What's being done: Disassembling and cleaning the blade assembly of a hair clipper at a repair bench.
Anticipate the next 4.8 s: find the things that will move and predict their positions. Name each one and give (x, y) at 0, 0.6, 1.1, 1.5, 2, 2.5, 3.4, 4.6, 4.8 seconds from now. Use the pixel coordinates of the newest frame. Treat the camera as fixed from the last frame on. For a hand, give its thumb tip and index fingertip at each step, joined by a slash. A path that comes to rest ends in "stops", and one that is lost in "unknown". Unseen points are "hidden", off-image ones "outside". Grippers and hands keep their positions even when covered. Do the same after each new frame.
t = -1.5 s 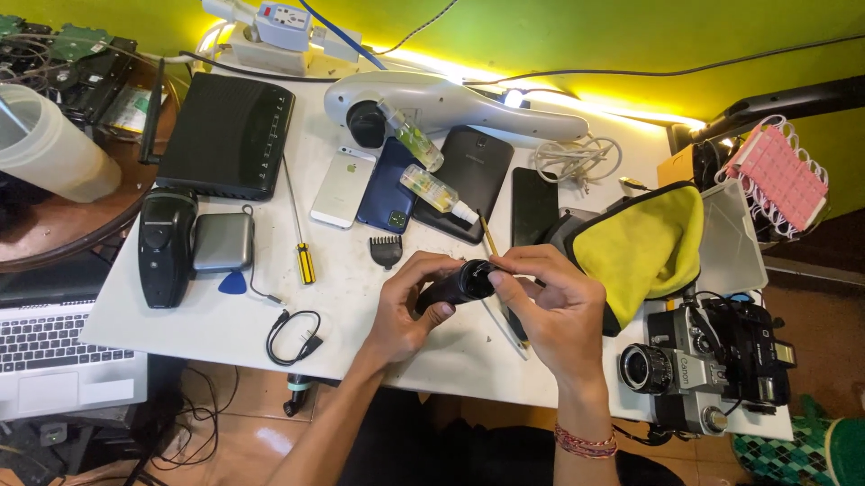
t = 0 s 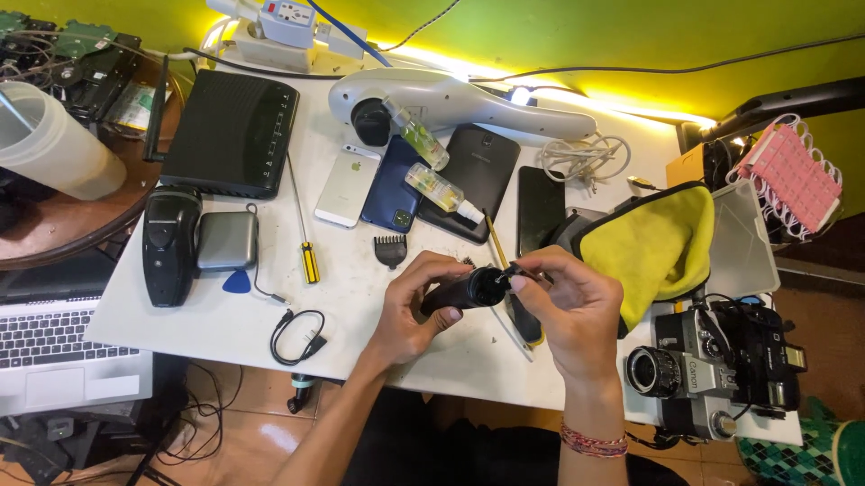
small dark cutter blade with spring: (508, 273) (518, 274) (524, 283) (525, 284) (520, 298) (504, 297) (501, 294) (522, 292) (525, 295)
right hand: (513, 282)/(518, 264) (522, 281)/(527, 262) (529, 289)/(534, 270) (532, 291)/(536, 272) (525, 307)/(531, 289) (503, 305)/(509, 289) (504, 302)/(509, 284) (538, 293)/(533, 275) (544, 293)/(534, 274)

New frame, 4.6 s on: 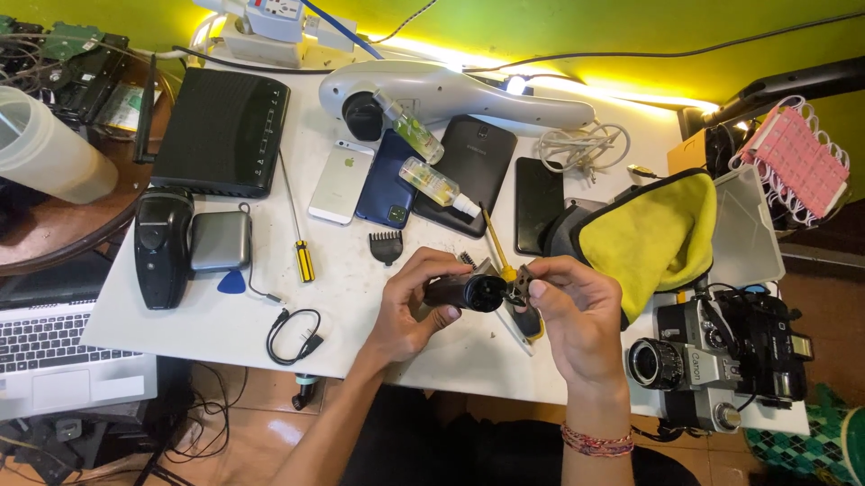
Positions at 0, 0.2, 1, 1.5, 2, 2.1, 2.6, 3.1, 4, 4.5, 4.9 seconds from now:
small dark cutter blade with spring: (518, 286) (520, 289) (508, 279) (497, 280) (494, 278) (495, 279) (492, 280) (496, 284) (497, 284) stops
right hand: (533, 287)/(528, 269) (539, 287)/(530, 268) (520, 283)/(518, 266) (511, 287)/(512, 266) (508, 281)/(509, 262) (510, 280)/(511, 260) (503, 280)/(507, 269) (490, 295)/(506, 260) (497, 293)/(505, 279) (507, 300)/(508, 287) (503, 299)/(507, 285)

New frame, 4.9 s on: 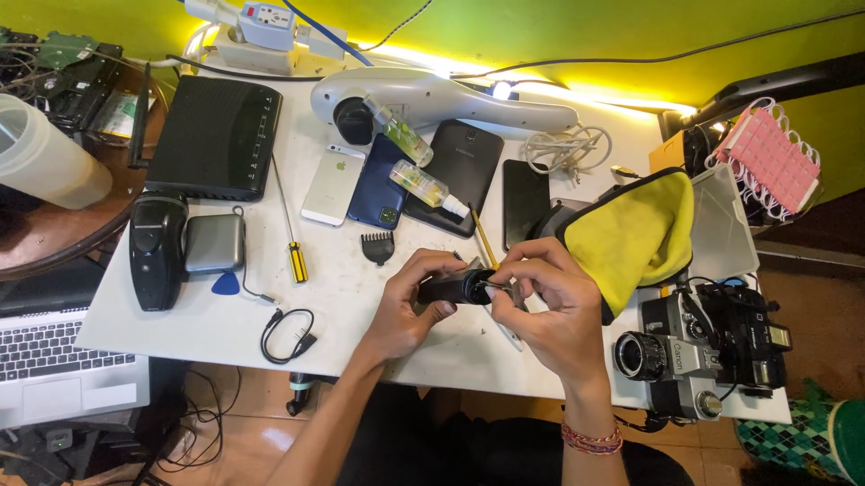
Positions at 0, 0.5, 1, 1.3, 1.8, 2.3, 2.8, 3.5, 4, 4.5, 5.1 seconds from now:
small dark cutter blade with spring: (489, 283) (489, 280) (491, 283) (491, 283) (492, 279) (498, 279) (496, 277) (496, 275) (493, 270) (470, 263) (477, 261)
left hand: (461, 300)/(464, 263) (462, 300)/(465, 262) (462, 301)/(464, 263) (464, 301)/(466, 263) (464, 301)/(466, 263) (464, 303)/(467, 265) (463, 303)/(465, 265) (461, 302)/(463, 263) (483, 287)/(487, 257) (471, 273)/(482, 270) (484, 272)/(494, 267)
right hand: (490, 294)/(493, 280) (494, 291)/(496, 277) (494, 293)/(497, 282) (496, 292)/(499, 280) (497, 290)/(497, 275) (493, 292)/(505, 270) (494, 291)/(508, 266) (490, 287)/(505, 261) (487, 280)/(502, 260) (478, 272)/(485, 263) (484, 265)/(491, 246)

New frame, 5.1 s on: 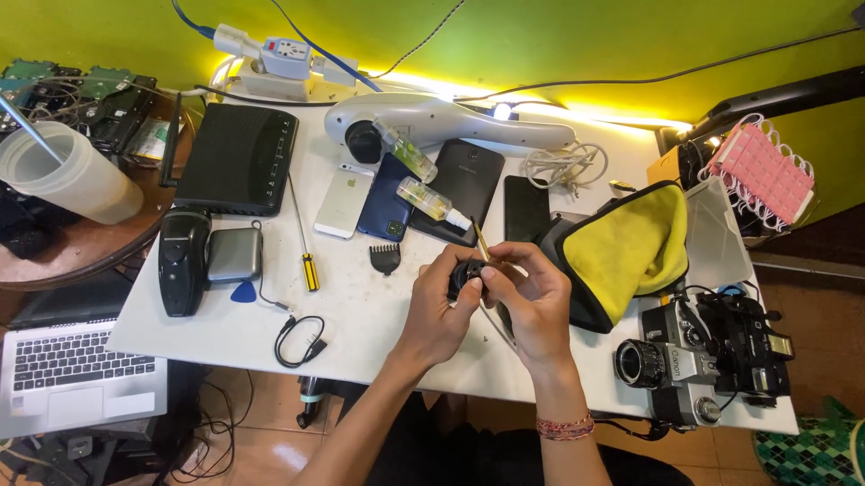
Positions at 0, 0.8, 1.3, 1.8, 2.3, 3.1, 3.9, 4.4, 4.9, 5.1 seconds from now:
black hair clipper body: (462, 278) (463, 282) (460, 279) (463, 278) (463, 274) (465, 277) (460, 263) stops
small dark cutter blade with spring: (477, 267) (474, 273) (472, 272) (476, 269) (474, 267) (476, 270) (468, 253) (464, 249) (470, 249) (471, 249)
left hand: (482, 277)/(493, 272) (468, 284)/(487, 277) (478, 284)/(483, 276) (477, 284)/(486, 278) (476, 282)/(483, 274) (479, 281)/(485, 276) (473, 266)/(475, 242) (465, 261)/(470, 253) stops
right hand: (484, 271)/(490, 253) (476, 272)/(481, 265) (477, 274)/(482, 269) (485, 272)/(486, 262) (481, 272)/(484, 258) (479, 266)/(487, 263) (474, 248)/(483, 237) (468, 241)/(472, 231) (483, 289)/(476, 270) (478, 296)/(471, 276)

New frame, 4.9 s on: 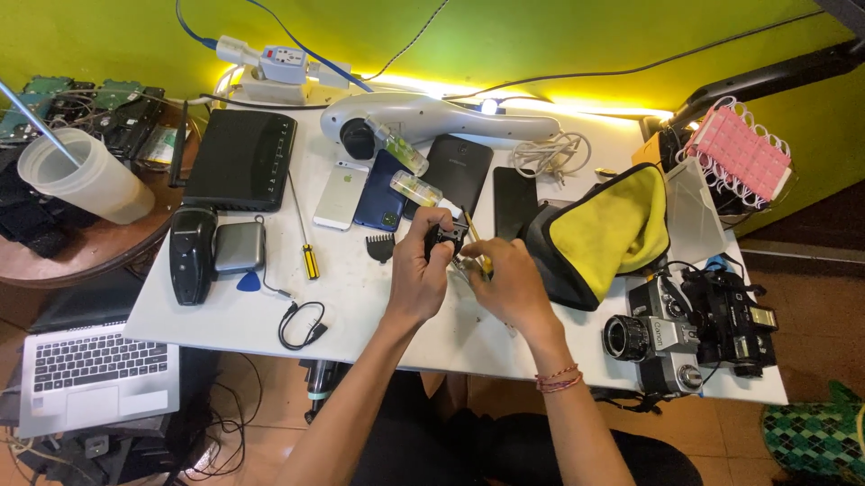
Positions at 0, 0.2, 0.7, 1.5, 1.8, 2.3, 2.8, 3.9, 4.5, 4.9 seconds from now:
flat metal blade plate: hidden (469, 266) (477, 241) (505, 244) (503, 244) (488, 239) (468, 239) (473, 233) (472, 236) (470, 240)
right hand: (472, 274)/(464, 256) (468, 281)/(460, 263) (476, 245)/(476, 238) (497, 232)/(504, 235) (484, 244)/(501, 241) (493, 230)/(483, 208) (476, 228)/(480, 212) (481, 227)/(487, 213) (477, 237)/(488, 217) (476, 237)/(485, 218)

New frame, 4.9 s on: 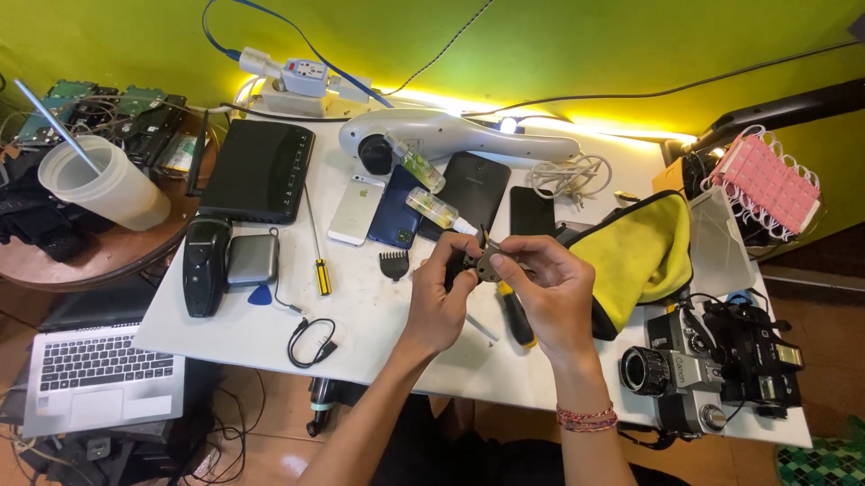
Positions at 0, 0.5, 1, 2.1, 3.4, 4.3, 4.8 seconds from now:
left hand: (471, 268)/(481, 260) (473, 270)/(485, 260) (473, 268)/(482, 259) (471, 270)/(480, 261) (469, 272)/(477, 262) (476, 277)/(471, 245) (469, 284)/(467, 247)
right hand: (495, 261)/(504, 242) (498, 262)/(506, 242) (494, 260)/(500, 243) (494, 262)/(498, 247) (490, 264)/(495, 250) (488, 261)/(493, 245) (479, 265)/(483, 248)

